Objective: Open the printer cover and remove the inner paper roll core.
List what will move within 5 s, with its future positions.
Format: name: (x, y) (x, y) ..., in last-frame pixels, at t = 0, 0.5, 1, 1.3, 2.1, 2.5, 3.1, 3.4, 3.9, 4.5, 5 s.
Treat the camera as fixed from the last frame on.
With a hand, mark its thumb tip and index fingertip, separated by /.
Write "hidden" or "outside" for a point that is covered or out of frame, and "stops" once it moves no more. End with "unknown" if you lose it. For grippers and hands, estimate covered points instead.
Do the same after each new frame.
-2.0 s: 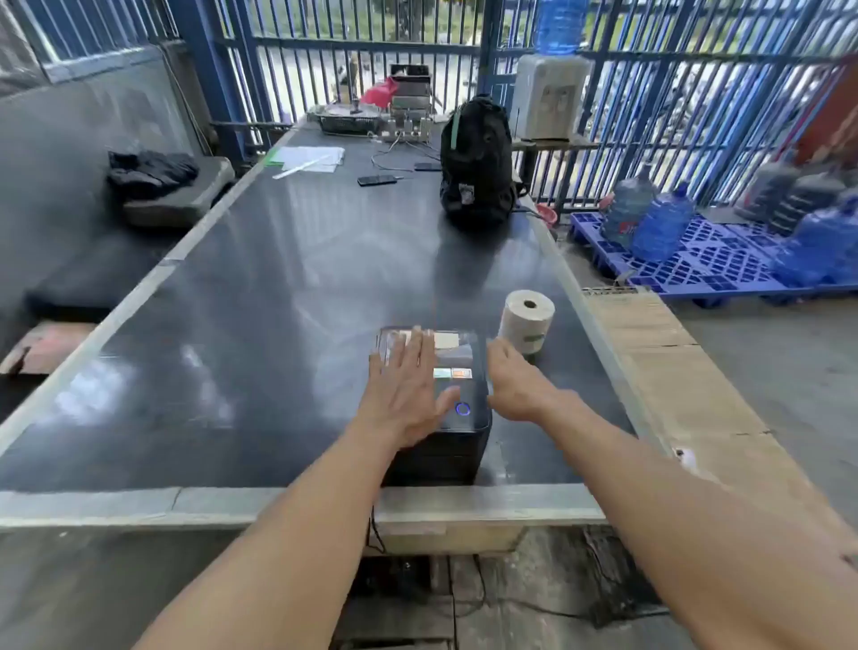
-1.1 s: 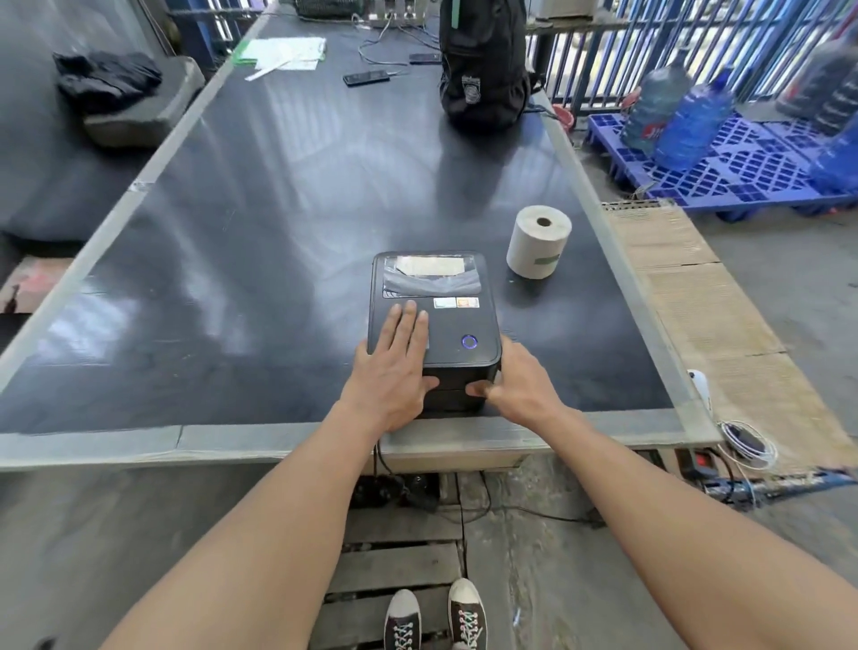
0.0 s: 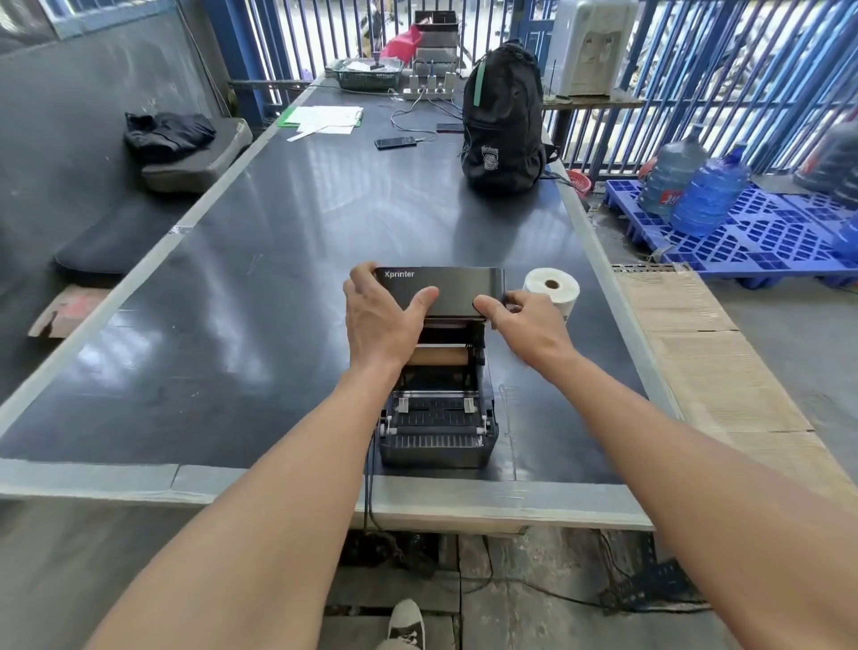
black label printer with hinged cover: (440, 295) (438, 260) stops
brown cardboard core: (437, 357) (437, 357) (437, 357) (437, 357) (435, 357) (436, 324) (544, 349) (583, 392) (584, 411) (586, 404) (588, 399)
black plastic spindle: hidden hidden hidden hidden hidden hidden (592, 355) (626, 395) (627, 406) (635, 390) (641, 378)
flat black roll guide: hidden (469, 352) (469, 352) (469, 352) (468, 344) (466, 316) (585, 346) (671, 406) (672, 436) (689, 422) (706, 407)
flat black roll guide: hidden (399, 349) (399, 349) (399, 349) (401, 348) (399, 316) (504, 327) (545, 374) (549, 403) (556, 404) (549, 394)
left hand: (430, 288)/(378, 270) (395, 220)/(389, 229) (395, 217)/(390, 223) (387, 227)/(385, 238) (407, 362)/(404, 338) (406, 318)/(408, 325) (539, 338)/(521, 338) (576, 381)/(557, 383) (575, 401)/(558, 405) (580, 399)/(563, 401) (574, 395)/(561, 403)
right hand: (476, 295)/(492, 301) (485, 231)/(491, 274) (480, 226)/(487, 261) (491, 239)/(490, 279) (461, 367)/(466, 351) (462, 320)/(473, 319) (580, 350)/(569, 358) (641, 410)/(647, 420) (637, 427)/(649, 427) (608, 389)/(608, 406) (669, 368)/(655, 372)

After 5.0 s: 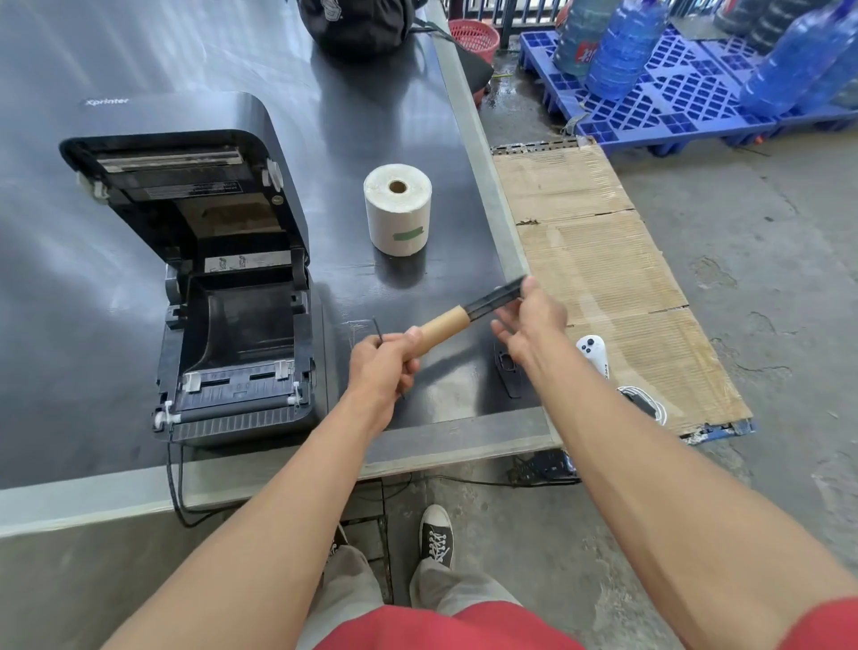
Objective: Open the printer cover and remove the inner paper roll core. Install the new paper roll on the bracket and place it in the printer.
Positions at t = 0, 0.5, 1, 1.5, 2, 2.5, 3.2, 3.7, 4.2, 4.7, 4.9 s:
brown cardboard core: (436, 331) (404, 338) (412, 335) (423, 341) (424, 343) (430, 351) stops
black plastic spindle: (491, 300) (474, 362) (474, 367) (478, 378) stops
flat black roll guide: (379, 338) hidden hidden hidden (358, 343) (369, 360) (384, 382) stops
left hand: (415, 331)/(408, 339) (380, 336)/(378, 347) (390, 332)/(387, 344) (405, 344)/(411, 353) (382, 353)/(388, 359) (378, 358)/(387, 357) (373, 374)/(372, 363) (379, 370)/(370, 361) (363, 364)/(359, 356) (351, 266)/(361, 260) (350, 237)/(359, 230)
right hand: (526, 281)/(511, 287) (457, 342)/(471, 332) (474, 346)/(479, 341) (437, 321)/(443, 339) (421, 364)/(420, 343) (430, 376)/(428, 358) (452, 369)/(454, 342) (453, 365)/(452, 346) (467, 352)/(459, 346) (467, 269)/(461, 267) (462, 248)/(455, 247)

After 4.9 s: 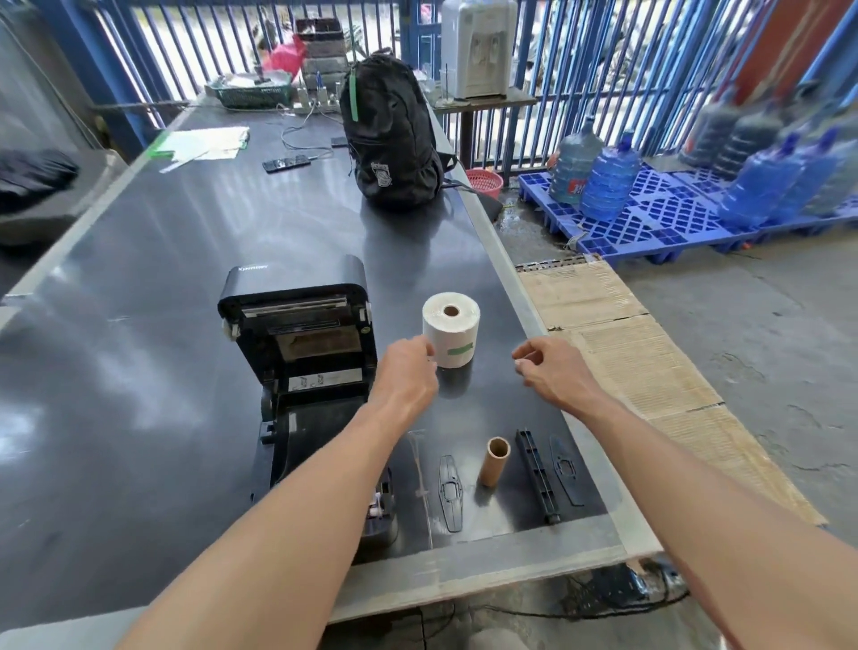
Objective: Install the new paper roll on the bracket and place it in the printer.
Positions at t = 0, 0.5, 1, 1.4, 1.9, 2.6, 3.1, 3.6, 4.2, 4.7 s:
white paper roll: (450, 330) (455, 324) (467, 319) (491, 298) (486, 307) (456, 299) (465, 315) (465, 310) (480, 296) (476, 311)
green tape strip: (459, 350) (463, 346) (475, 315) (495, 281) (492, 275) (515, 362) (514, 390) stops
left hand: (425, 358)/(430, 351) (452, 337)/(448, 309) (474, 291)/(456, 315) (480, 265)/(478, 287) (466, 272)/(469, 294) (440, 269)/(437, 292) (448, 288)/(449, 306) (448, 279)/(447, 301) (460, 260)/(459, 281) (458, 284)/(459, 301)
right hand: (518, 363)/(512, 362) (497, 347)/(491, 348) (486, 321)/(483, 306) (496, 272)/(493, 265) (499, 260)/(497, 265) (512, 356)/(511, 354) (513, 388)/(508, 383) (508, 375)/(516, 362) (494, 296)/(493, 304) (526, 353)/(529, 343)

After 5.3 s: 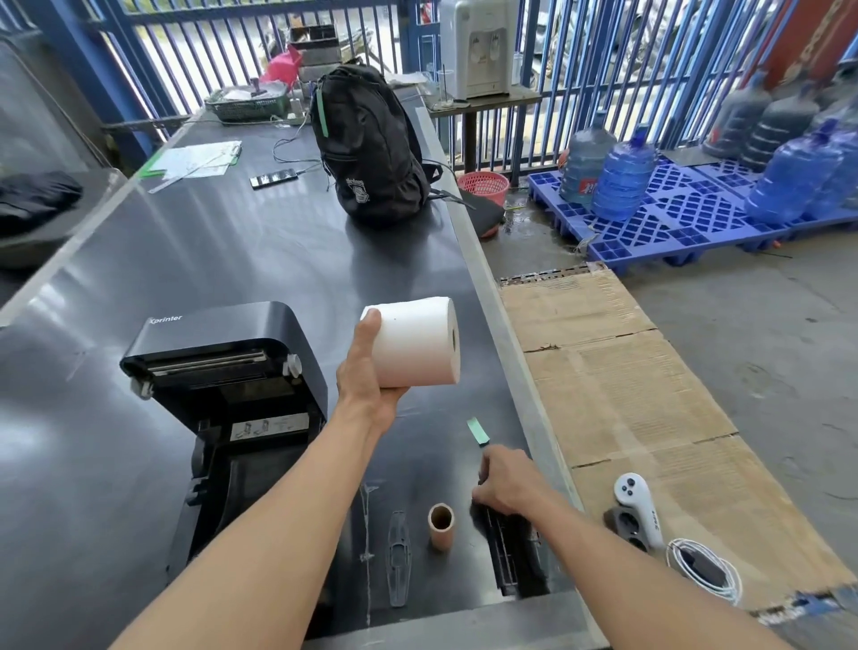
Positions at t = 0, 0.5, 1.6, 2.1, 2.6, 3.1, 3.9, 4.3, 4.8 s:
white paper roll: (412, 342) (409, 324) (415, 319) (409, 328) (425, 375) (424, 380) (416, 357) (414, 353) (417, 347)
black plastic spindle: (497, 536) (525, 282) (458, 317) (452, 328) (467, 374) (466, 379) (458, 355) (454, 352) hidden
flat black roll guide: (534, 550) (534, 550) (534, 550) (534, 550) (522, 525) (513, 482) (456, 357) (450, 354) (454, 346)
left hand: (384, 316)/(390, 323) (375, 300)/(381, 314) (385, 280)/(383, 311) (382, 296)/(378, 323) (401, 342)/(393, 371) (400, 344)/(394, 373) (390, 320)/(388, 343) (388, 319)/(385, 339) (389, 313)/(391, 336)
right hand: (478, 488)/(483, 478) (561, 264)/(562, 267) (457, 312)/(448, 310) (464, 319)/(457, 333) (522, 520)/(545, 490) (497, 470)/(515, 471) (452, 360)/(452, 329) (454, 358)/(451, 339) (459, 346)/(458, 339)

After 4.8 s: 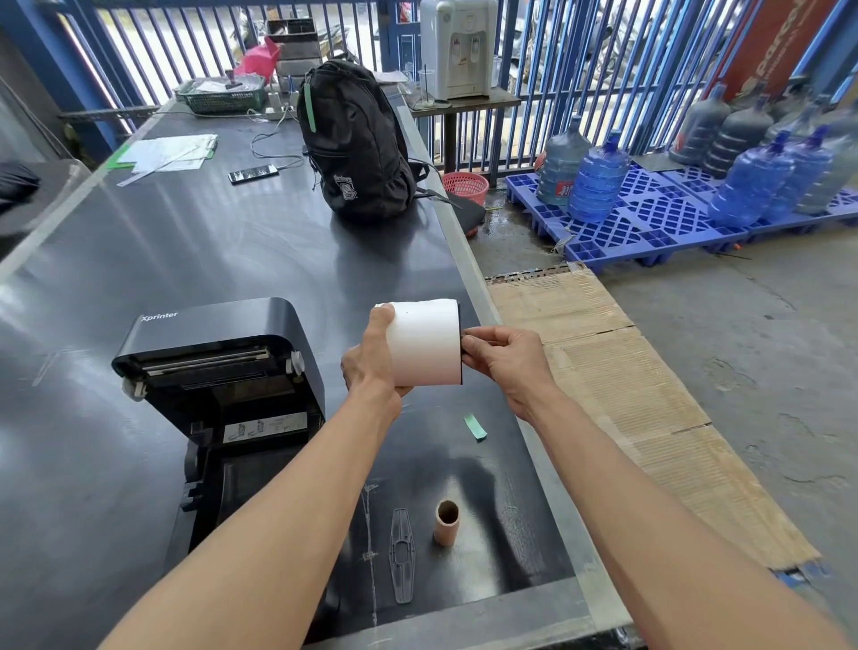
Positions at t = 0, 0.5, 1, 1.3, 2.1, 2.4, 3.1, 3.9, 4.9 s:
white paper roll: (422, 343) (427, 340) (428, 327) (427, 335) (451, 333) (455, 335) (452, 331) (460, 328) (408, 363)
flat black roll guide: (460, 342) (466, 339) (469, 305) hidden hidden hidden hidden hidden hidden
flat black roll guide: (401, 555) (401, 555) (401, 555) (401, 555) (399, 568) (399, 504) (400, 340) (420, 338) (338, 368)
left hand: (394, 309)/(395, 333) (398, 304)/(393, 332) (406, 299)/(405, 322) (398, 308)/(400, 330) (390, 539)/(368, 506) (378, 499)/(370, 498) (394, 343)/(395, 342) (414, 335)/(414, 326) (379, 355)/(375, 326)
right hand: (463, 342)/(461, 335) (466, 338)/(467, 339) (451, 289)/(446, 322) (436, 303)/(439, 324) (466, 306)/(463, 320) (470, 305)/(466, 321) (466, 299)/(470, 321) (474, 299)/(464, 317) (434, 355)/(445, 364)

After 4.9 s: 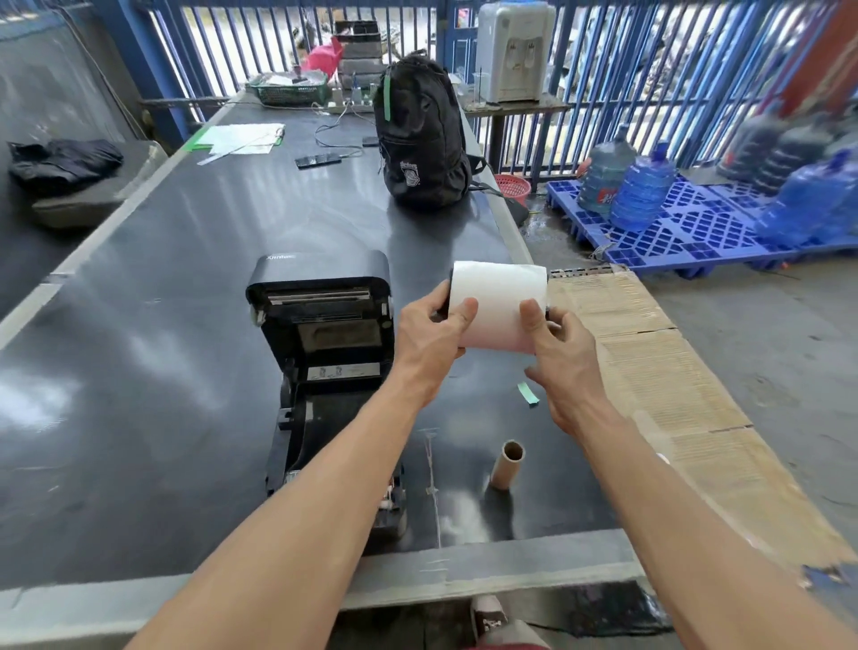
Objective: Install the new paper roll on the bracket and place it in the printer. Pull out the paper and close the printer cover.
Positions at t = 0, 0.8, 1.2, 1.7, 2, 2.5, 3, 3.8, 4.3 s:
white paper roll: (497, 307) (373, 397) (326, 406) (330, 395) (338, 404) (341, 408) (339, 413) stops
flat black roll guide: (449, 298) (304, 402) (248, 406) (252, 390) (265, 398) (273, 401) (272, 407) hidden hidden
left hand: (473, 298)/(471, 273) (345, 390)/(344, 374) (302, 408)/(308, 391) (309, 401)/(316, 393) (315, 406)/(309, 395) (320, 413)/(308, 398) (316, 419)/(302, 397) (316, 424)/(305, 378) (296, 414)/(297, 414)
right hand: (526, 297)/(526, 313) (388, 387)/(411, 373) (328, 422)/(362, 384) (328, 415)/(357, 380) (332, 421)/(367, 383) (336, 426)/(373, 391) (339, 432)/(375, 399) (344, 427)/(383, 382) (361, 417)/(370, 403)

